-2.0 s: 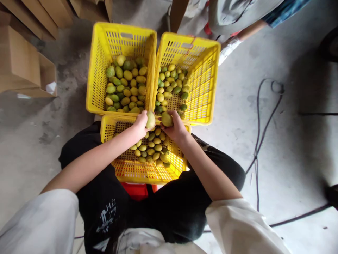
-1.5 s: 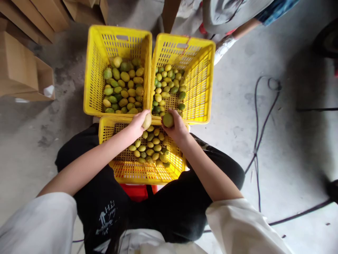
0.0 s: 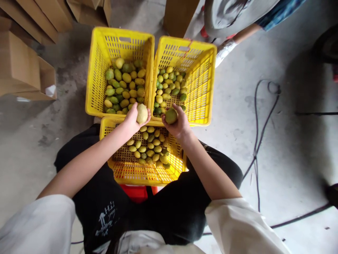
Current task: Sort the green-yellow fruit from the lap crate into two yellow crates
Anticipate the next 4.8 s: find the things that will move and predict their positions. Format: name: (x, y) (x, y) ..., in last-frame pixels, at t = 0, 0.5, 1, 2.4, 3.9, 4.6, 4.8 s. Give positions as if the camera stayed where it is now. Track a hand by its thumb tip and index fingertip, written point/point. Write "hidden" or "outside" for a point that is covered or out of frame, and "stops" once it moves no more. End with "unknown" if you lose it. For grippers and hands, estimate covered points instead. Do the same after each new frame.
pale green-yellow fruit: (142, 114) (141, 116) (144, 118) (141, 119) stops
olive-green oval fruit: (171, 116) (162, 116) (161, 119) (161, 119) (160, 119) (158, 119) (158, 121)
left hand: (139, 101)/(146, 103) (140, 105)/(145, 106) (151, 106)/(148, 108) (144, 108)/(142, 111) (143, 109)/(145, 111) (142, 110)/(141, 112) (147, 110)/(144, 113)
right hand: (172, 104)/(172, 107) (161, 104)/(161, 107) (158, 107)/(158, 111) (159, 109)/(157, 112) (160, 109)/(156, 112) (157, 108)/(155, 112) (154, 110)/(154, 112)

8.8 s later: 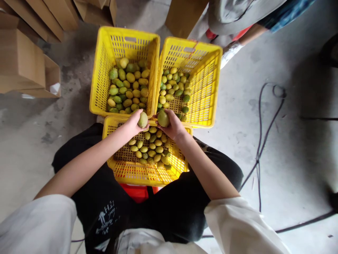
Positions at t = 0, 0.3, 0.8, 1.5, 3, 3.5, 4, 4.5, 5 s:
pale green-yellow fruit: (143, 120) (142, 120) (143, 120) (144, 121) (130, 111) (137, 112) stops
olive-green oval fruit: (163, 119) (161, 122) (161, 120) (162, 121) (171, 121) hidden hidden hidden hidden
left hand: (143, 109)/(144, 113) (147, 109)/(143, 112) (142, 110)/(145, 112) (143, 111)/(147, 113) (124, 106)/(129, 105) (70, 77)/(92, 70) (110, 119)/(127, 124) (138, 135)/(134, 126) (137, 136)/(137, 134)
right hand: (163, 109)/(158, 112) (157, 110)/(158, 113) (159, 109)/(158, 113) (157, 110)/(158, 113) (175, 116)/(172, 114) (220, 100)/(210, 89) (196, 126)/(180, 121) (163, 142)/(163, 138) unknown

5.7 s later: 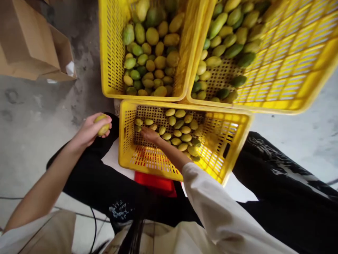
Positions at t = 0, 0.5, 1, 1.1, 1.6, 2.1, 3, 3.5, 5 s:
yellow oval fruit: (102, 125) (106, 118) (137, 111) (149, 111) (166, 108) (170, 100) (169, 102) (176, 91) (171, 106)
dark green oval fruit: hidden (138, 128) (180, 128) (217, 135) (237, 102) (219, 100) (220, 99) (231, 92) (220, 95)
left hand: (115, 119)/(111, 120) (124, 110)/(116, 114) (143, 89)/(143, 95) (154, 87)/(156, 93) (183, 81)/(171, 89) (168, 78)/(177, 83) (175, 83)/(168, 80) (175, 73)/(174, 74) (180, 81)/(177, 90)
right hand: (140, 133)/(142, 134) (136, 133)/(133, 128) (185, 132)/(182, 115) (212, 131)/(206, 119) (243, 68)/(232, 83) (223, 76)/(217, 88) (223, 80)/(219, 84) (237, 68)/(230, 75) (225, 70)/(222, 80)

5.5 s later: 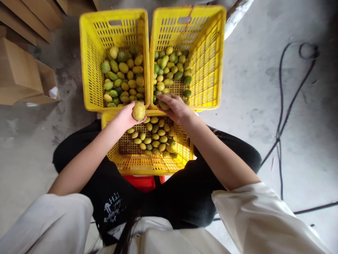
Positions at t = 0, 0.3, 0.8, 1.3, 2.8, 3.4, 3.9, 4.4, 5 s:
yellow oval fruit: (139, 111) (138, 110) (139, 110) (137, 108) (139, 108) (132, 106) (137, 107) stops
dark green oval fruit: (164, 104) (164, 101) (164, 102) (164, 103) (160, 103) (163, 101) (162, 103) (160, 102) (157, 107)
left hand: (135, 100)/(139, 100) (143, 95)/(141, 100) (137, 97)/(141, 102) (135, 95)/(137, 99) (142, 99)/(140, 99) (134, 92)/(131, 93) (135, 96)/(141, 98) (140, 96)/(137, 98) (143, 95)/(143, 97)
right hand: (155, 90)/(160, 93) (166, 89)/(160, 95) (159, 88)/(160, 94) (157, 91)/(160, 96) (160, 89)/(155, 98) (165, 92)/(157, 98) (157, 93)/(159, 96) (153, 93)/(155, 96) (148, 91)/(151, 100)

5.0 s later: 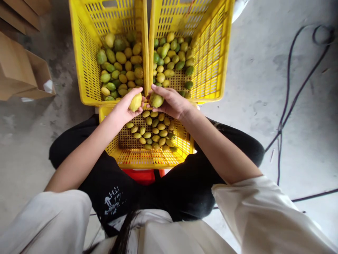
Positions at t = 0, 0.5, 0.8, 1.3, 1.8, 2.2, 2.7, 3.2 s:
dark green oval fruit: (156, 99) (161, 96) (163, 96) (162, 96) (163, 95) (161, 98) (162, 96) (162, 95)
left hand: (141, 87)/(142, 89) (133, 90)/(142, 92) unknown
right hand: (147, 82)/(150, 92) (159, 81)/(156, 88) (157, 78)/(158, 87) (164, 81)/(156, 89) (163, 80)/(158, 89) (155, 85)/(158, 88) (160, 81)/(159, 87) (158, 82)/(159, 88)

